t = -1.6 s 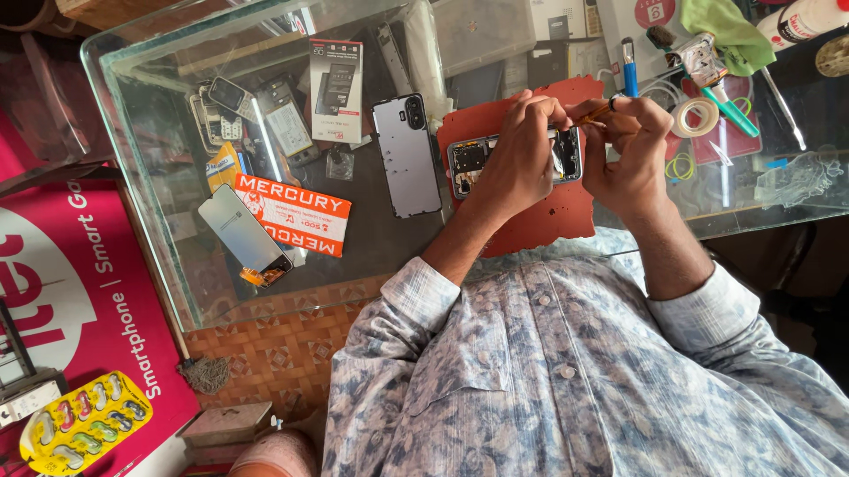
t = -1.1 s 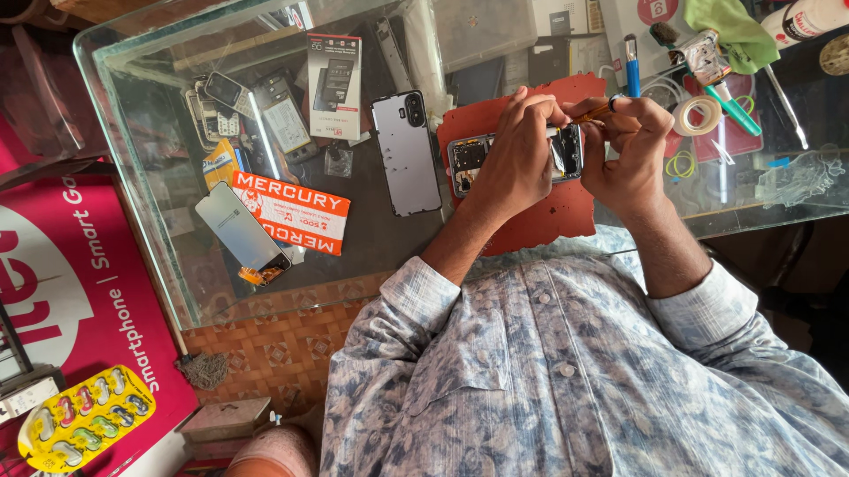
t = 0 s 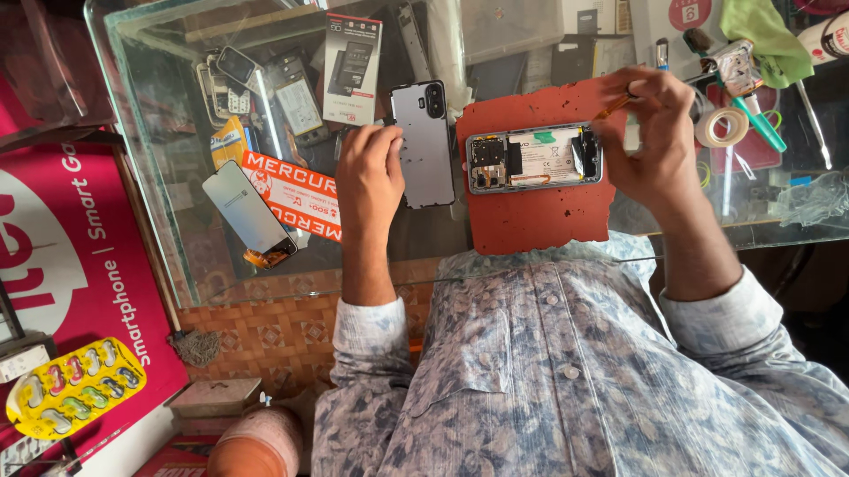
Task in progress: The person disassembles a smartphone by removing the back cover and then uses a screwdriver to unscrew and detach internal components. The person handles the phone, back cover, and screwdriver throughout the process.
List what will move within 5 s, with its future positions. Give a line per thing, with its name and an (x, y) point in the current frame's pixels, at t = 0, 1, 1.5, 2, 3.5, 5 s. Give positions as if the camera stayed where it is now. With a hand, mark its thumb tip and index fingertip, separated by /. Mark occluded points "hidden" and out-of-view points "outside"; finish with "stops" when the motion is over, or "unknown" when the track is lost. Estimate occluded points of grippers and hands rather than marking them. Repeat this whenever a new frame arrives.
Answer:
orange precision screwdriver: (614, 106) (619, 107) (617, 106) (653, 161) (625, 146) (623, 140)
left hand: (397, 139)/(396, 131) (419, 144)/(410, 141) (529, 179)/(519, 165) (563, 183)/(539, 162) (572, 161)/(594, 133) (419, 157)/(415, 157)
right hand: (604, 119)/(649, 90) (597, 118)/(644, 88) (610, 117)/(648, 97) (628, 171)/(723, 153) (623, 158)/(661, 140) (603, 152)/(651, 129)

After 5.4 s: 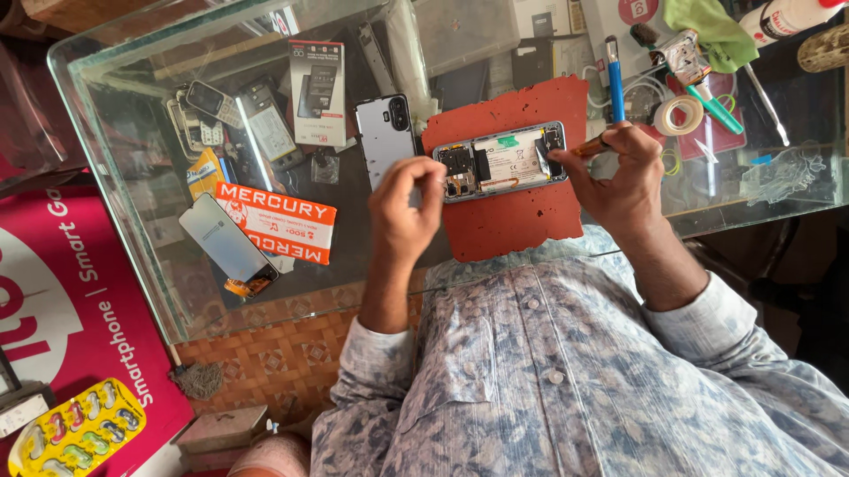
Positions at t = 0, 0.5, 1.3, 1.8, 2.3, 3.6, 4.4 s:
orange precision screwdriver: (588, 147) (586, 145) (596, 196) (586, 196) (585, 176) (591, 168) (578, 171)
left hand: (435, 173)/(433, 170) (523, 192)/(521, 182) (539, 199)/(519, 180) (542, 203)/(511, 187) (556, 192)/(557, 160) (405, 180)/(405, 162) (367, 165)/(361, 166)
right hand: (560, 153)/(614, 132) (567, 153)/(611, 129) (571, 204)/(645, 182) (565, 204)/(625, 184) (586, 183)/(613, 168) (576, 178)/(620, 163) (562, 182)/(599, 159)

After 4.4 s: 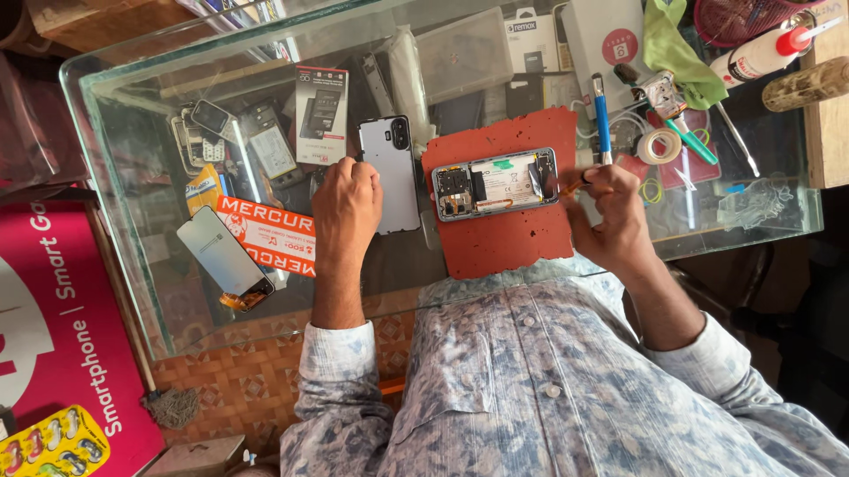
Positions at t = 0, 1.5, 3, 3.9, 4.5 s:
orange precision screwdriver: (576, 187) (577, 186) (572, 194) (585, 162) (591, 156)
left hand: (374, 175)/(369, 176) (512, 195)/(507, 187) (548, 193)/(535, 176) (539, 176)/(551, 149) (380, 191)/(375, 183)
right hand: (560, 198)/(596, 176) (567, 196)/(592, 180) (570, 196)/(589, 191) (569, 164)/(607, 149) (568, 155)/(615, 136)

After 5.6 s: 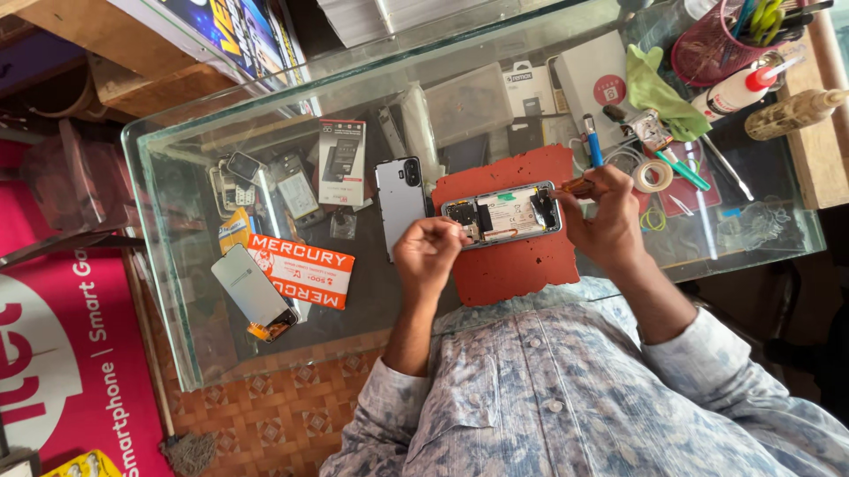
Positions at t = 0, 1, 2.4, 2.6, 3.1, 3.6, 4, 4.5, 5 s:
orange precision screwdriver: (576, 184) (579, 183) (563, 177) (565, 175) (556, 171) (564, 168) (569, 159) (564, 160) (572, 165)
left hand: (456, 228)/(451, 227) (514, 234)/(496, 222) (538, 194)/(536, 170) (530, 197)/(537, 166) (526, 203)/(528, 169) (529, 229)/(522, 195) stops
right hand: (557, 194)/(591, 171) (558, 190)/(593, 167) (566, 184)/(582, 169) (565, 181)/(585, 165) (555, 183)/(582, 163) (545, 175)/(586, 153) (549, 169)/(579, 148) (549, 174)/(581, 147) (543, 173)/(589, 147)

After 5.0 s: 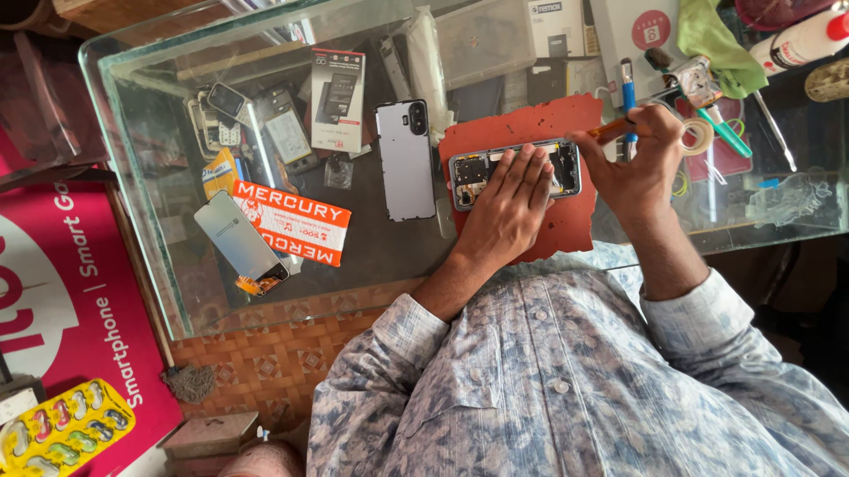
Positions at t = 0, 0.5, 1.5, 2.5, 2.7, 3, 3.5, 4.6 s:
orange precision screwdriver: (609, 130) (612, 132) (648, 129) (579, 281) (567, 288) (555, 290) (526, 249) (479, 155)
left hand: (550, 200)/(544, 164) (487, 188)/(487, 173) (384, 171)/(378, 177) (527, 269)/(499, 252) (524, 271)/(495, 258) (519, 268)/(493, 261) (501, 234)/(475, 230) (410, 185)/(406, 167)
right hand: (572, 137)/(633, 109) (581, 136)/(636, 109) (622, 136)/(690, 121) (549, 281)/(626, 285) (538, 287)/(603, 292) (532, 289)/(576, 298) (519, 239)/(541, 249) (477, 165)/(487, 141)

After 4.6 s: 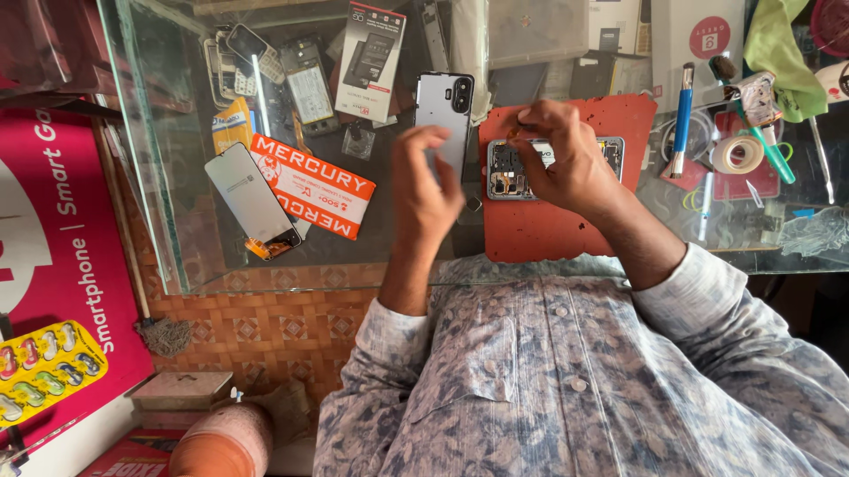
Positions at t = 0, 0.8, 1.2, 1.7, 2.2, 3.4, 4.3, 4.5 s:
orange precision screwdriver: (519, 131) (509, 128) (508, 129) (505, 126) (527, 130) (518, 209) (500, 182) (495, 193)
left hand: (435, 155)/(437, 134) (380, 133)/(378, 129) (388, 129)/(382, 125) (387, 123)/(380, 126) (397, 161)/(369, 156) (492, 198)/(467, 194) (439, 177)/(439, 157) (403, 123)/(404, 100)
right hand: (513, 142)/(532, 116) (495, 142)/(522, 108) (508, 132)/(519, 109) (497, 137)/(518, 111) (518, 143)/(532, 133) (508, 210)/(521, 203) (498, 204)/(509, 195) (478, 195)/(510, 171)

